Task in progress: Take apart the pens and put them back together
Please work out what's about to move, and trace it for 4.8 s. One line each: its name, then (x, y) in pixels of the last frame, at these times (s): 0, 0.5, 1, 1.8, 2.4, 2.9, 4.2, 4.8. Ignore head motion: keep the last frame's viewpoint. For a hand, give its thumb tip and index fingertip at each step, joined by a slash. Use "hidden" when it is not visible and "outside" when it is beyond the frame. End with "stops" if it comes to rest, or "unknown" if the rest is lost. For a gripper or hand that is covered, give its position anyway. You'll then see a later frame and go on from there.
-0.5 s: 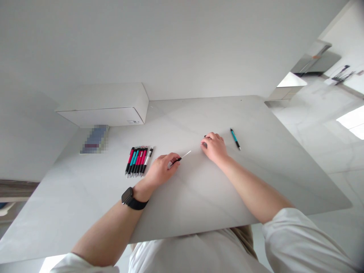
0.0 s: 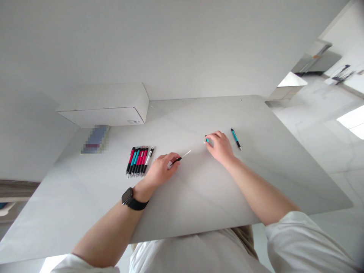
white ink refill: (186, 154) (186, 155) (190, 152) (208, 136) (199, 145) hidden (197, 147) (197, 147)
black pen grip section: (177, 159) (181, 161) (179, 160) (176, 162) (176, 164) (177, 163) (185, 159) (179, 159)
small pen spring: hidden hidden hidden hidden hidden hidden (188, 160) (196, 141)
left hand: (178, 162)/(180, 158) (182, 165)/(183, 159) (181, 163)/(183, 160) (180, 163)/(181, 160) (180, 164)/(181, 161) (180, 165)/(181, 163) (186, 159)/(187, 159) (183, 162)/(183, 159)
right hand: (207, 142)/(206, 139) (188, 158)/(187, 158) (193, 151)/(193, 153) (209, 133)/(211, 135) (199, 141)/(200, 138) (194, 141)/(196, 143) (188, 159)/(189, 160) (200, 141)/(198, 141)

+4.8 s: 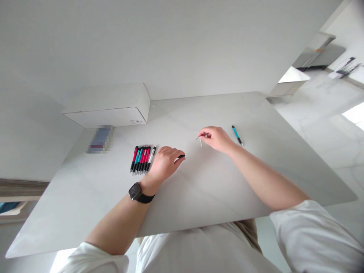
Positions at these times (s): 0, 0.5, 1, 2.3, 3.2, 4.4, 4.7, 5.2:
black pen grip section: (181, 156) (182, 157) (180, 157) (188, 153) stops
right hand: (201, 138)/(199, 138) (200, 142)/(197, 143) (197, 141)/(194, 144) (191, 153)/(191, 157) (191, 155)/(190, 152) stops

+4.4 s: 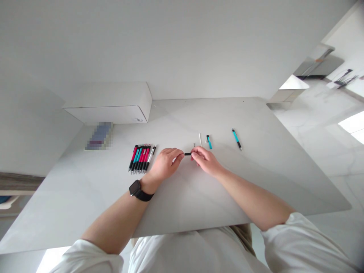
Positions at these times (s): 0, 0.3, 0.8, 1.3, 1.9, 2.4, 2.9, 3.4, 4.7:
black pen grip section: (188, 154) (188, 154) (189, 155) (190, 154) (200, 140) (188, 146) stops
left hand: (183, 156)/(185, 157) (183, 156)/(185, 157) (183, 156)/(186, 154) (183, 156)/(184, 157) (178, 153)/(178, 153) (174, 152)/(174, 152) (176, 148)/(174, 149) (179, 146)/(176, 147) (189, 169)/(192, 170)
right hand: (193, 155)/(192, 156) (192, 155)/(190, 153) (193, 157)/(191, 155) (192, 156)/(192, 154) (205, 141)/(201, 140) (192, 144)/(186, 147) (196, 141)/(186, 140) (208, 149)/(202, 148) (198, 166)/(197, 168)

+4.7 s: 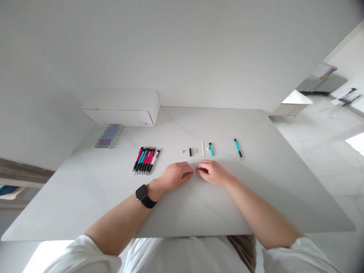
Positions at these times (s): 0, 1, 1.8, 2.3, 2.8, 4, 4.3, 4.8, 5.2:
black pen grip section: (191, 152) (191, 152) (187, 150) (200, 155) (194, 159) stops
silver pen tip cone: (183, 152) hidden hidden (185, 160) stops
left hand: (190, 175)/(193, 176) (180, 157)/(181, 155) (179, 157)/(180, 156) (187, 160)/(186, 159) stops
right hand: (199, 172)/(198, 174) (205, 158)/(202, 158) (190, 151)/(186, 151) (203, 157)/(200, 154) (198, 161)/(196, 159) (196, 163)/(194, 161) (196, 164)/(194, 161) (197, 162)/(198, 166) (196, 163)/(195, 162)

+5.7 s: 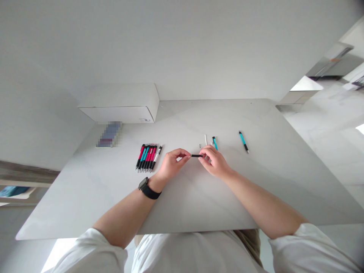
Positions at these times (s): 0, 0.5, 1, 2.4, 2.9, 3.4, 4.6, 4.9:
white ink refill: (206, 140) (206, 140) (206, 140) hidden hidden hidden hidden (195, 163)
black pen grip section: (196, 155) (196, 156) (196, 156) (190, 152) stops
right hand: (201, 159)/(200, 156) (200, 159)/(199, 156) (200, 159)/(199, 155) (201, 146)/(200, 145) (197, 146)/(197, 146) (196, 148)/(196, 147) (204, 149)/(203, 150) (203, 161)/(201, 160)

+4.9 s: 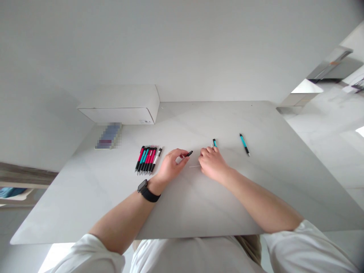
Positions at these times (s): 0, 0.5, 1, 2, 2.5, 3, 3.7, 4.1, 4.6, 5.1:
teal upper pen barrel: (214, 143) (214, 143) (214, 143) (214, 143) (214, 143) (215, 144) (216, 144) (217, 140) (198, 156) (192, 154)
white ink refill: (196, 166) (192, 161) (199, 143) (200, 145) (195, 147) (195, 148) (198, 158) (201, 164) stops
black pen grip section: (189, 154) (186, 151) (186, 150) (188, 153) (188, 153) (188, 153) (190, 158) (193, 164) stops
left hand: (188, 158)/(188, 155) (185, 155)/(186, 152) (185, 155)/(185, 152) (187, 157)/(188, 154) (187, 157)/(188, 154) (187, 157)/(188, 154) (188, 161)/(191, 158) (189, 166)/(193, 164) (190, 161)/(193, 150) (187, 158)/(190, 156)
right hand: (203, 164)/(202, 163) (201, 158)/(199, 158) (200, 147)/(198, 147) (197, 149)/(197, 148) (196, 151)/(195, 144) (210, 137)/(208, 131) (216, 147)/(216, 139) (219, 146)/(218, 138) (205, 159)/(197, 153) (214, 142)/(212, 140)

